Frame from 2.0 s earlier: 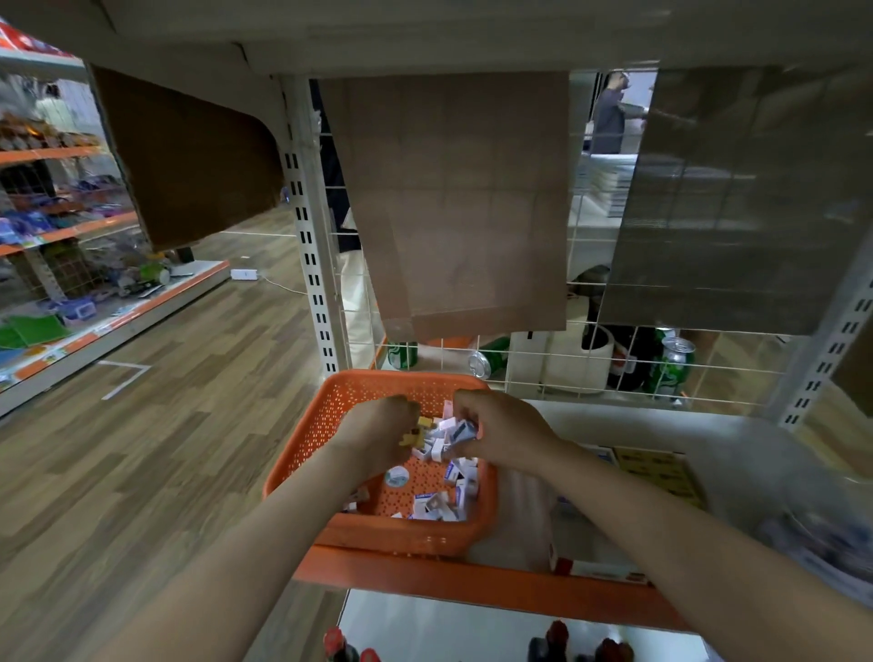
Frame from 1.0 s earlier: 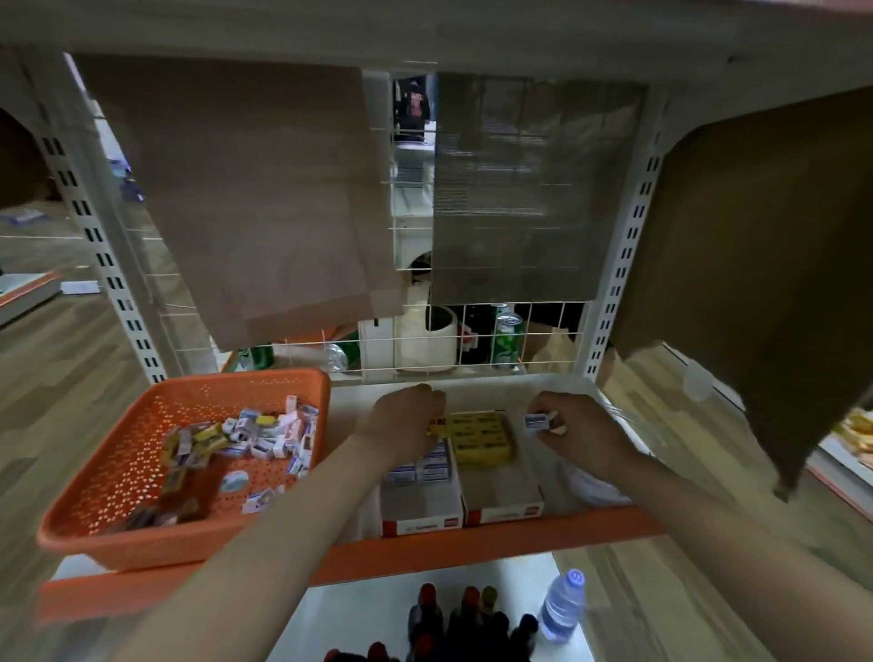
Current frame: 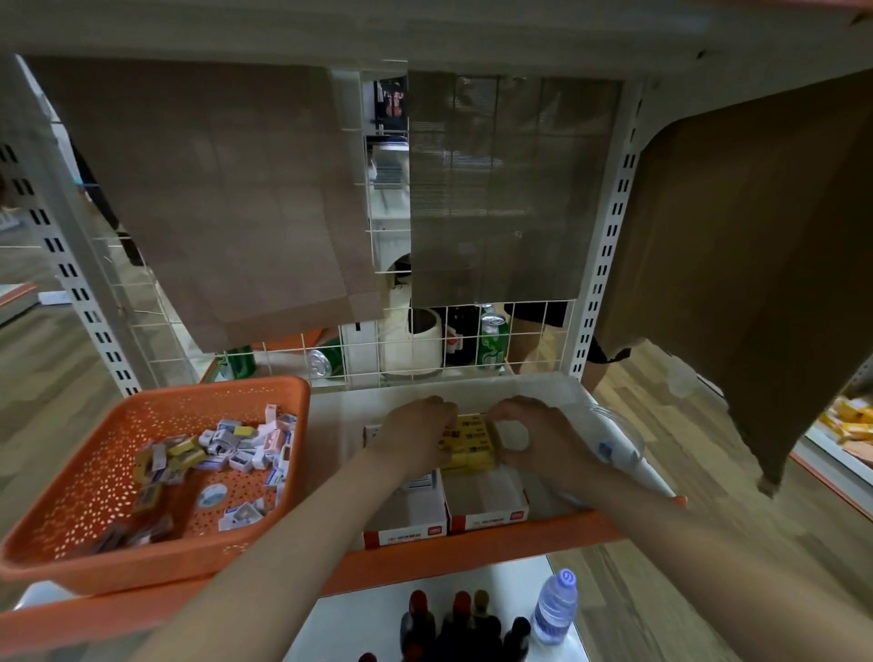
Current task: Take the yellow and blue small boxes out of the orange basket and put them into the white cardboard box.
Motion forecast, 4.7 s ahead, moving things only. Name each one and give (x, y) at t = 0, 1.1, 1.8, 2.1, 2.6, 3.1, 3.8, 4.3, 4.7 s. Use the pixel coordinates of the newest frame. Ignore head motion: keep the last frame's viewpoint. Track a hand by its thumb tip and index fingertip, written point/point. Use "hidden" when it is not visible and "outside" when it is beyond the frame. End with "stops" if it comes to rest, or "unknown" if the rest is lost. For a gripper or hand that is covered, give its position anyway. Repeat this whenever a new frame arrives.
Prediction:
small yellow box: (450, 440) (475, 422) (478, 465) (466, 466) hidden hidden hidden hidden hidden
left hand: (453, 441)/(454, 416) (411, 444)/(410, 421) (463, 519)/(452, 449) (464, 522)/(452, 486) (464, 517)/(450, 488) (462, 518)/(447, 489) (399, 467)/(405, 435) (302, 454)/(312, 437) (288, 450)/(296, 434)
right hand: (491, 453)/(484, 418) (460, 429)/(476, 424) (476, 472)/(469, 444) (470, 469)/(462, 454) (466, 473)/(458, 470) (468, 473)/(462, 470) (425, 462)/(419, 454) (411, 478)/(387, 472) (407, 468)/(400, 464)

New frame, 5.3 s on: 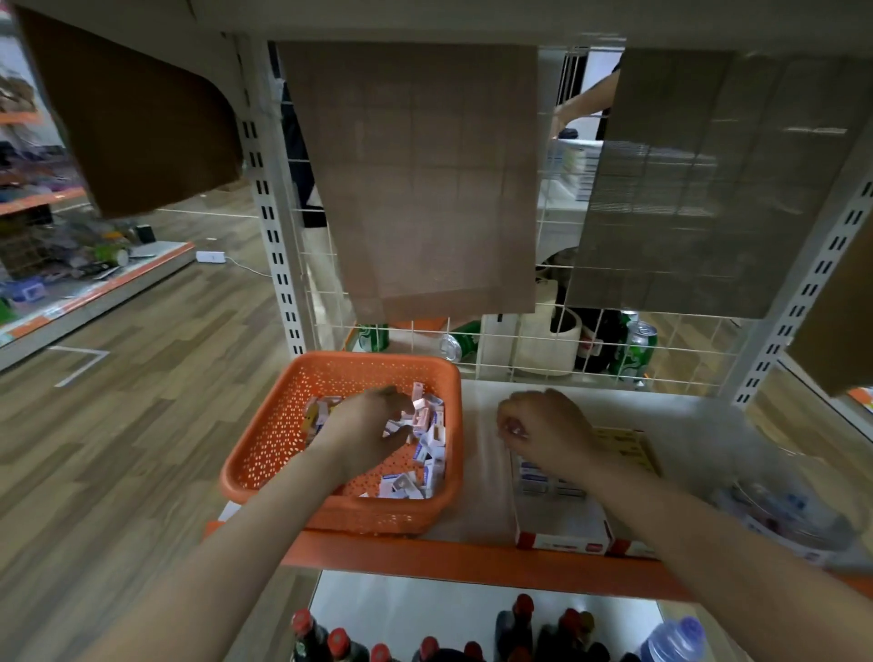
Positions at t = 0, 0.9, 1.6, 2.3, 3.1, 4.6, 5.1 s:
small white box with dark label: hidden hidden (392, 425) (397, 415) (646, 420) hidden hidden
small yellow box: hidden hidden hidden (347, 424) (536, 412) (609, 444) (651, 441)
left hand: (412, 420)/(417, 404) (319, 415)/(334, 390) (336, 408)/(345, 397) (349, 402)/(350, 387) (522, 414)/(528, 395) (579, 444)/(576, 419) (581, 474)/(581, 430)
right hand: (499, 421)/(503, 426) (395, 414)/(381, 409) (393, 429)/(377, 411) (398, 419)/(385, 403) (639, 427)/(627, 403) (575, 451)/(586, 430) (639, 457)/(645, 439)

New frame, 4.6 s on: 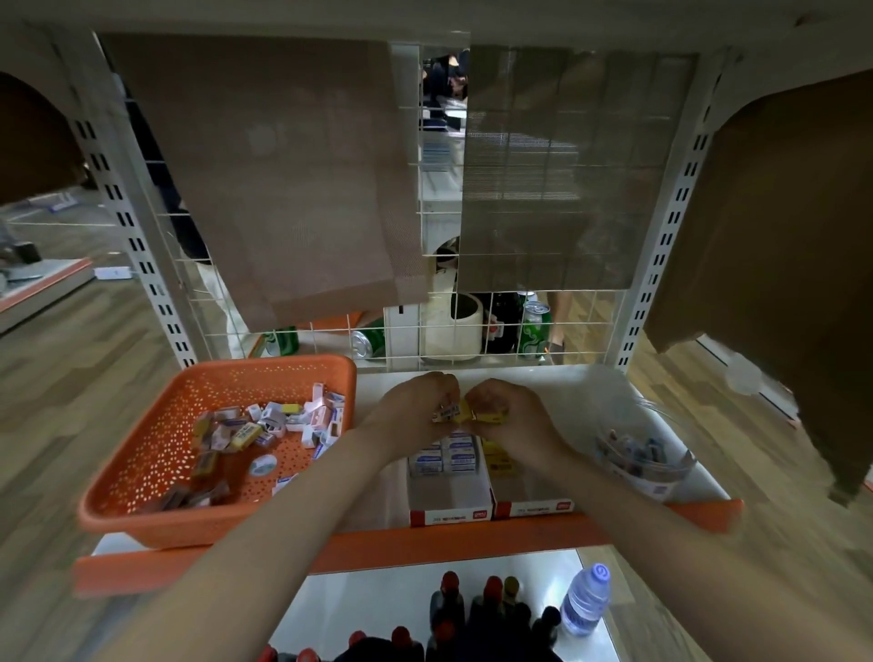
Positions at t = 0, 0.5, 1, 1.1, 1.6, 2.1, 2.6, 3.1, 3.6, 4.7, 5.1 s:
small yellow box: (477, 416) (515, 408) (506, 449) (503, 452) (500, 458) stops
small white box with dark label: hidden hidden hidden hidden hidden hidden hidden hidden hidden (276, 437) (351, 392)
small blue and white box: hidden hidden hidden hidden hidden hidden hidden hidden hidden (230, 462) (288, 406)
left hand: (458, 421)/(457, 397) (464, 449)/(466, 407) (506, 502)/(501, 423) (506, 498)/(504, 420) (507, 502)/(505, 429) (506, 501)/(504, 427) (391, 408)/(387, 367) (214, 430)/(234, 409) (213, 469)/(223, 448) (226, 452)/(222, 448) (294, 397)/(298, 384)
right hand: (458, 428)/(465, 407) (514, 425)/(518, 408) (512, 459)/(509, 443) (511, 458)/(508, 444) (513, 463)/(503, 457) (514, 456)/(500, 450) (424, 408)/(423, 408) (278, 456)/(279, 451) (285, 487)/(297, 470) (277, 451)/(273, 431) (358, 409)/(349, 391)

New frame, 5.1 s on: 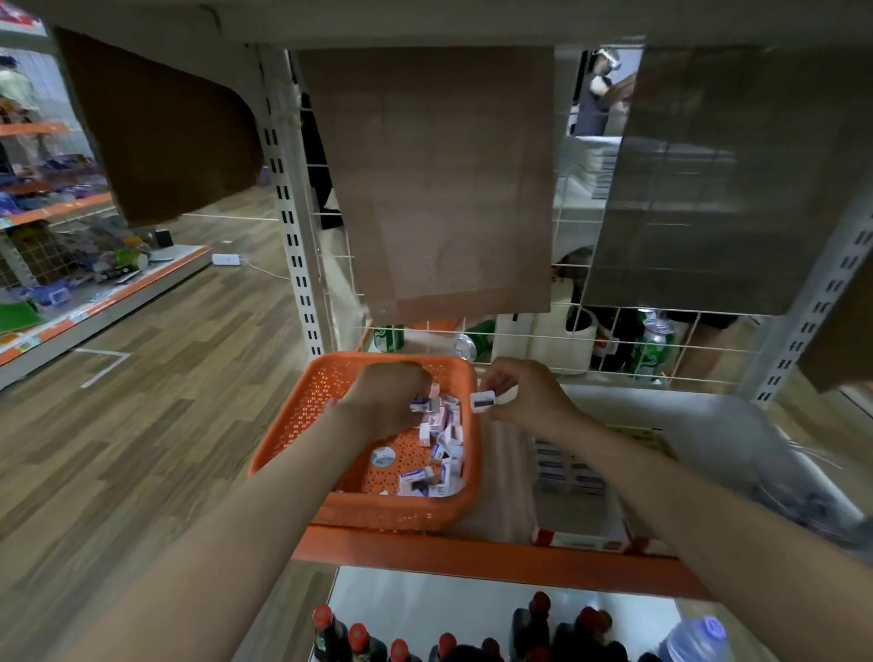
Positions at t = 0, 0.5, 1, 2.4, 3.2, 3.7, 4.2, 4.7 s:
small white box with dark label: (483, 399) (683, 423) hidden hidden hidden hidden hidden hidden
small blue and white box: (420, 404) (559, 419) (596, 434) (566, 495) (549, 492) (549, 489) hidden hidden
left hand: (427, 397)/(430, 384) (567, 413)/(567, 399) (604, 429)/(605, 411) (527, 436)/(536, 410) (533, 466)/(527, 441) (538, 460)/(530, 435) (389, 405)/(396, 392) (313, 433)/(339, 412)
right hand: (487, 416)/(483, 397) (686, 443)/(689, 421) (818, 491)/(816, 465) (579, 489)/(573, 474) (550, 488)/(547, 480) (550, 485)/(546, 479) (444, 441)/(438, 432) (419, 465)/(399, 465)

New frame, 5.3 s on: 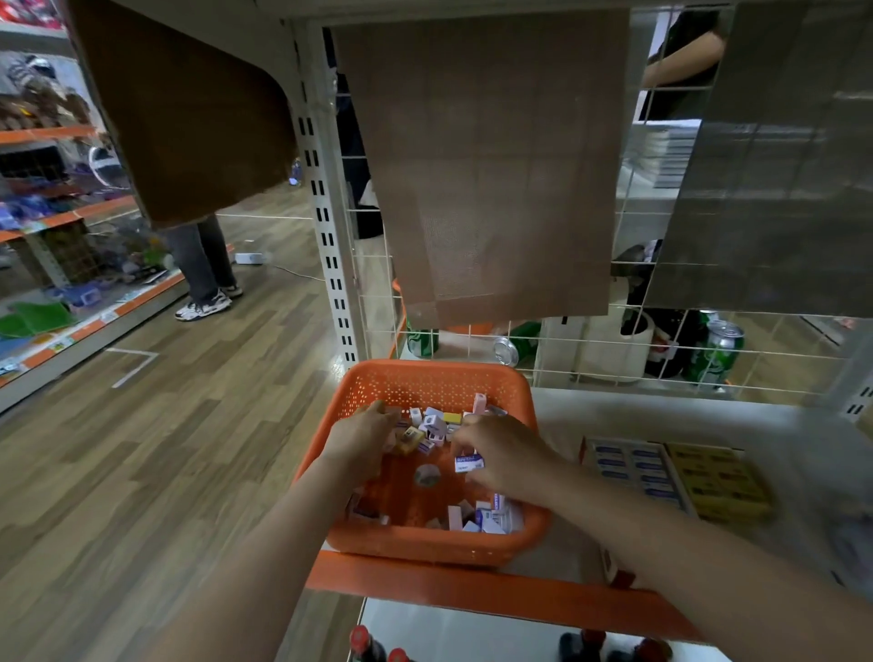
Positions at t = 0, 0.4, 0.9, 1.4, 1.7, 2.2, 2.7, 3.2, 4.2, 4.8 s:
small blue and white box: (469, 463) (480, 454) (561, 432) (683, 507) (672, 526) (627, 527) (631, 531) (627, 526) hidden hidden
small white box: hidden hidden (488, 430) (609, 472) (614, 477) (603, 475) (603, 473) (600, 473) (784, 458) outside
left hand: (374, 451)/(402, 408) (401, 431)/(406, 409) (496, 436)/(492, 411) (616, 476)/(608, 442) (623, 479)/(615, 443) (614, 474)/(606, 443) (611, 471)/(604, 441) (611, 471)/(603, 440) (688, 495)/(683, 461) (773, 508)/(767, 489)
right hand: (469, 463)/(452, 450) (475, 454)/(455, 432) (555, 442)/(554, 427) (687, 527)/(679, 502) (675, 538)/(668, 518) (643, 526)/(636, 530) (636, 521)/(616, 502) (629, 520)/(625, 507) (763, 471)/(781, 461) outside

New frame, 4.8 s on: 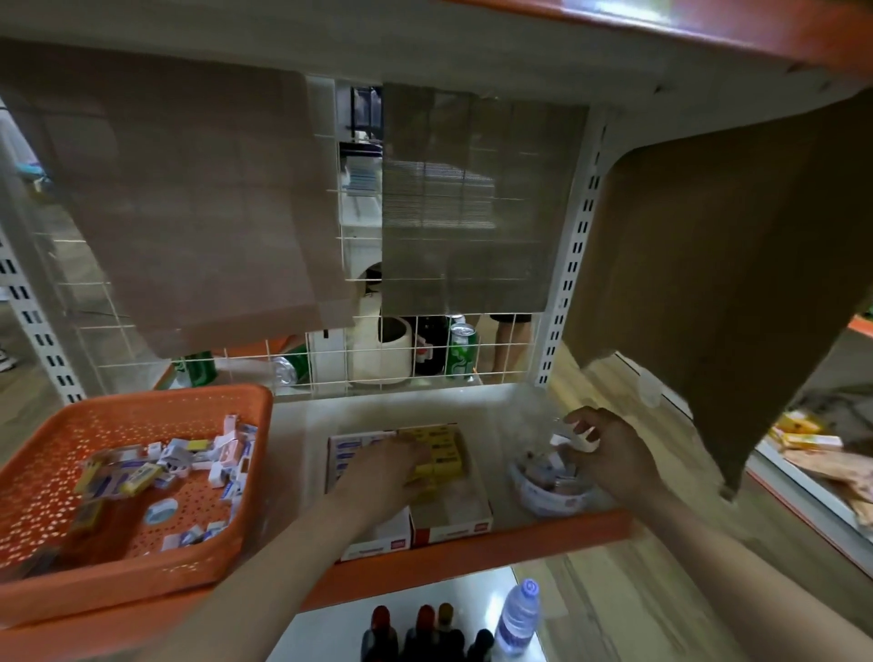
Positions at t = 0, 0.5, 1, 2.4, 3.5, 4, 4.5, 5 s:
small pink and white box: hidden hidden hidden (183, 483) (257, 435) (439, 424) hidden hidden
small yellow box: hidden hidden hidden hidden (199, 450) (345, 439) (397, 446) (396, 450)
left hand: (434, 463)/(438, 450) (381, 440)/(388, 424) (177, 436)/(187, 425) (78, 500)/(97, 479) (186, 455)/(211, 427) (340, 439)/(356, 418) (394, 451)/(408, 426) (390, 453)/(407, 400)
right hand: (557, 453)/(558, 428) (473, 426)/(461, 416) (237, 452)/(223, 449) (195, 482)/(173, 473) (252, 450)/(250, 435) (430, 436)/(441, 423) (547, 444)/(553, 423) (398, 475)/(399, 436)

